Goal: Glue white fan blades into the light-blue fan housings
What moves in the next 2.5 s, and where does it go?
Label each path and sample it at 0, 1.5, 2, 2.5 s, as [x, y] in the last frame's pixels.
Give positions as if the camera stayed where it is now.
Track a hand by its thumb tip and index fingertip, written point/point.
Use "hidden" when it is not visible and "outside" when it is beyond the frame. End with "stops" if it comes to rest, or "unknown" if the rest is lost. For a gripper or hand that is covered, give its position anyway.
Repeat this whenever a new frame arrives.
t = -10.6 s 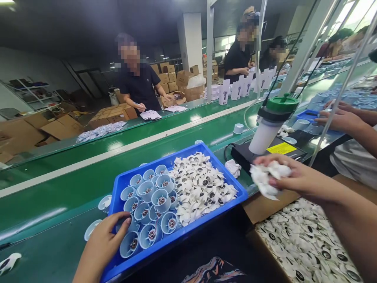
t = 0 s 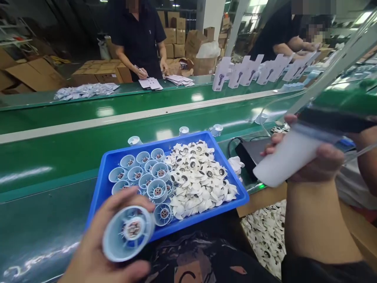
white glue dispenser bottle with green cap: [299, 148] [278, 154] stops
light-blue fan housing: hidden [129, 218] [139, 220] [151, 216]
white fan blade: hidden hidden [197, 168] [159, 210]
right hand: [319, 142]/[283, 121] [201, 185]/[191, 185] [191, 174]/[190, 171] [157, 214]/[150, 214]

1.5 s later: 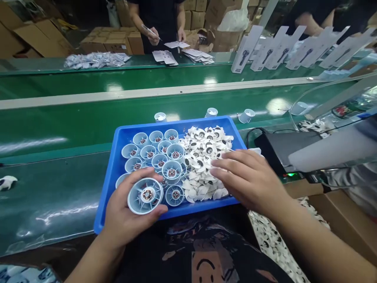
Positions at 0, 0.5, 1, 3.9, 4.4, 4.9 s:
white glue dispenser bottle with green cap: [336, 149] [336, 149] [336, 149] hidden hidden [328, 142]
light-blue fan housing: [145, 196] [154, 199] [167, 198] hidden hidden hidden
light-blue fan housing: hidden hidden hidden [237, 207] [222, 200] [147, 171]
white fan blade: hidden [216, 155] [177, 193] hidden hidden hidden
left hand: [165, 203]/[152, 171] [166, 209]/[162, 181] [180, 199]/[178, 183] [256, 225]/[250, 198] [238, 226]/[234, 173] [168, 175]/[148, 154]
right hand: [218, 172]/[207, 171] [208, 160]/[206, 156] [175, 196]/[167, 195] unknown

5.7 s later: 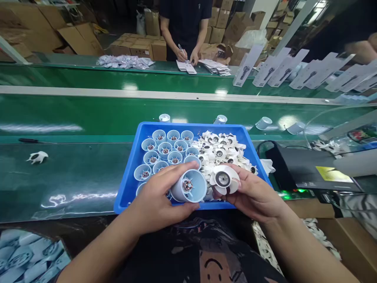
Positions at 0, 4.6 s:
left hand: [197, 205]/[199, 167] [182, 176]/[175, 160]

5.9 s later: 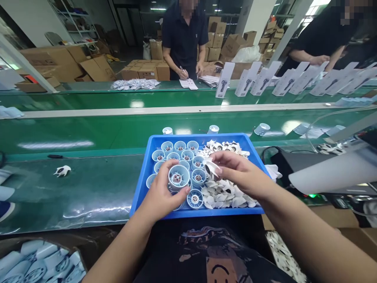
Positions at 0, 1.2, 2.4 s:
light-blue fan housing: [178, 178] [191, 195] [134, 132]
white fan blade: [212, 167] [196, 196] hidden
left hand: [185, 186]/[179, 164] [206, 202]/[199, 179] [163, 142]/[167, 137]
right hand: [212, 168]/[209, 165] [201, 197]/[198, 200] unknown

